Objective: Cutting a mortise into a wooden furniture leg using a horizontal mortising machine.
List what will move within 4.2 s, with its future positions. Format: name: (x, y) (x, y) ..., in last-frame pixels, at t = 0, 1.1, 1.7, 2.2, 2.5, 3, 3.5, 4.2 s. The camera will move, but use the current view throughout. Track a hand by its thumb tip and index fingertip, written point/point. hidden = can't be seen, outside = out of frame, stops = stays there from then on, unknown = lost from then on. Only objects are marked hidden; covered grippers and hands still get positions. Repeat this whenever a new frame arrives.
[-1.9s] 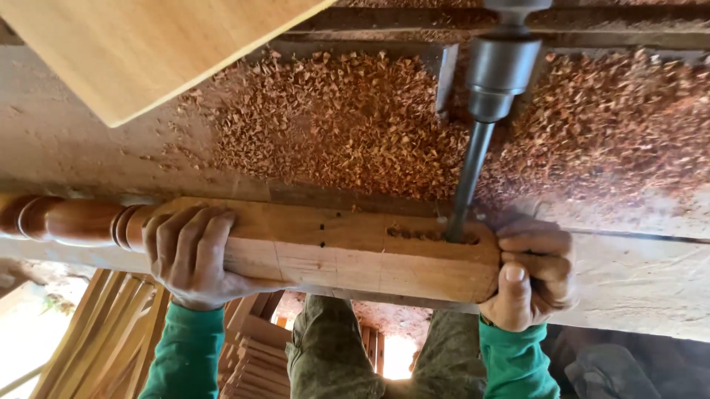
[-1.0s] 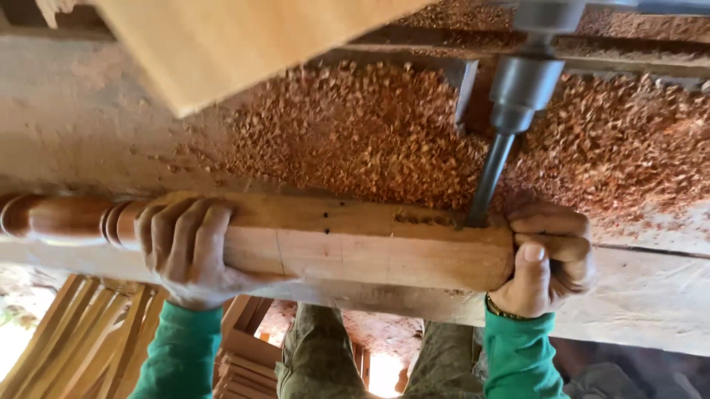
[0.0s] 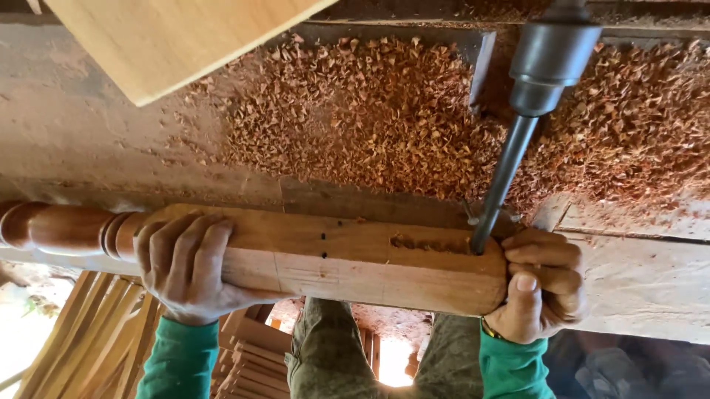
turned wooden furniture leg: (277, 250) (267, 249) (253, 293) (238, 297) (250, 293) (252, 281) (257, 274) (276, 263)
left hand: (293, 274)/(226, 223) (284, 270)/(207, 207) (250, 284)/(201, 239) (274, 299)/(190, 247) (269, 293)/(199, 242) (270, 294)/(198, 235) (276, 283)/(208, 226) (297, 279)/(220, 224)
right hand: (524, 279)/(522, 278) (544, 293)/(544, 289) (537, 317)/(532, 316) (505, 348)/(502, 348) (510, 347)/(509, 340) (516, 321)/(513, 320) (505, 318)/(505, 316) (553, 302)/(549, 300)

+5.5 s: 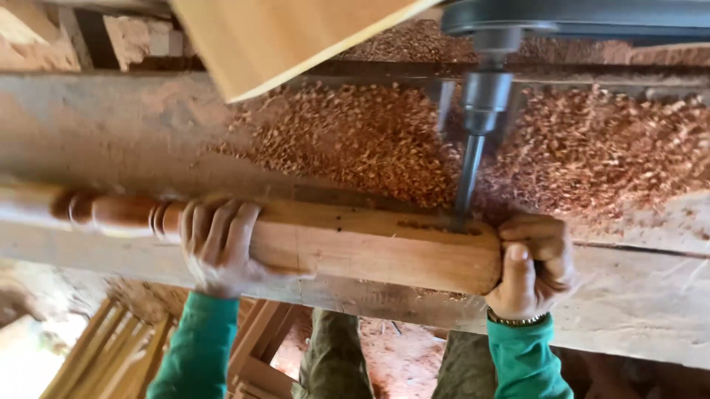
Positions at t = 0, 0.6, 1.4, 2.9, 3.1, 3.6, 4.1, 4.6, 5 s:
turned wooden furniture leg: (297, 236) (293, 242) (295, 240) (309, 247) (307, 240) (309, 250) (312, 247) (316, 249) (315, 242)
left hand: (304, 247)/(257, 206) (305, 257)/(252, 218) (308, 259)/(255, 219) (319, 268)/(270, 222) (318, 265)/(267, 219) (322, 274)/(268, 222) (323, 274)/(270, 223) (327, 268)/(274, 222) (331, 269)/(277, 217)
right hand: (517, 246)/(510, 254) (509, 254)/(505, 260) (515, 247)/(513, 257) (514, 278)/(515, 281) (521, 270)/(519, 276) (519, 277)/(518, 277) (522, 282)/(523, 287) (529, 272)/(531, 276) (531, 255)/(537, 261)

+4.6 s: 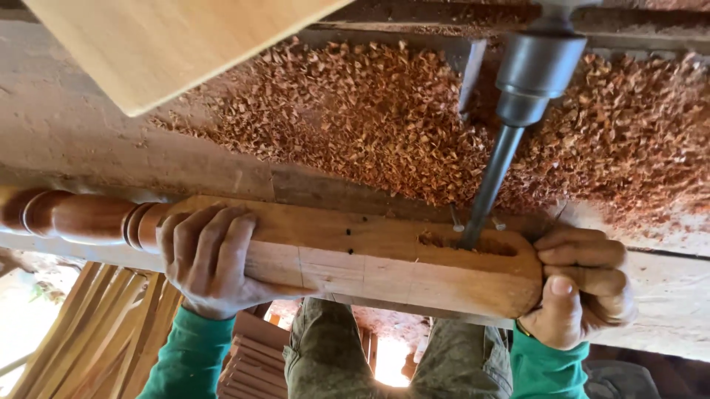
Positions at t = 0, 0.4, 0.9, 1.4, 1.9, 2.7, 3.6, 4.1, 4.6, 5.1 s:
turned wooden furniture leg: (302, 248) (301, 240) (302, 242) (300, 243) (310, 230) (299, 250) stops
left hand: (317, 267)/(249, 214) (322, 269)/(252, 210) (319, 270)/(246, 203) (316, 274)/(247, 203) (322, 255)/(254, 190) (314, 267)/(239, 195) (317, 275)/(243, 207) (314, 273)/(244, 203) (320, 278)/(246, 211) (324, 272)/(242, 214)
right hand: (564, 279)/(563, 280) (568, 258)/(570, 261) (571, 275)/(572, 282) (554, 292)/(556, 291) (579, 277)/(579, 280) (577, 279)/(580, 289) (553, 316)/(554, 311) (568, 314)/(567, 306) (570, 305)/(572, 301) (573, 296)/(574, 299)

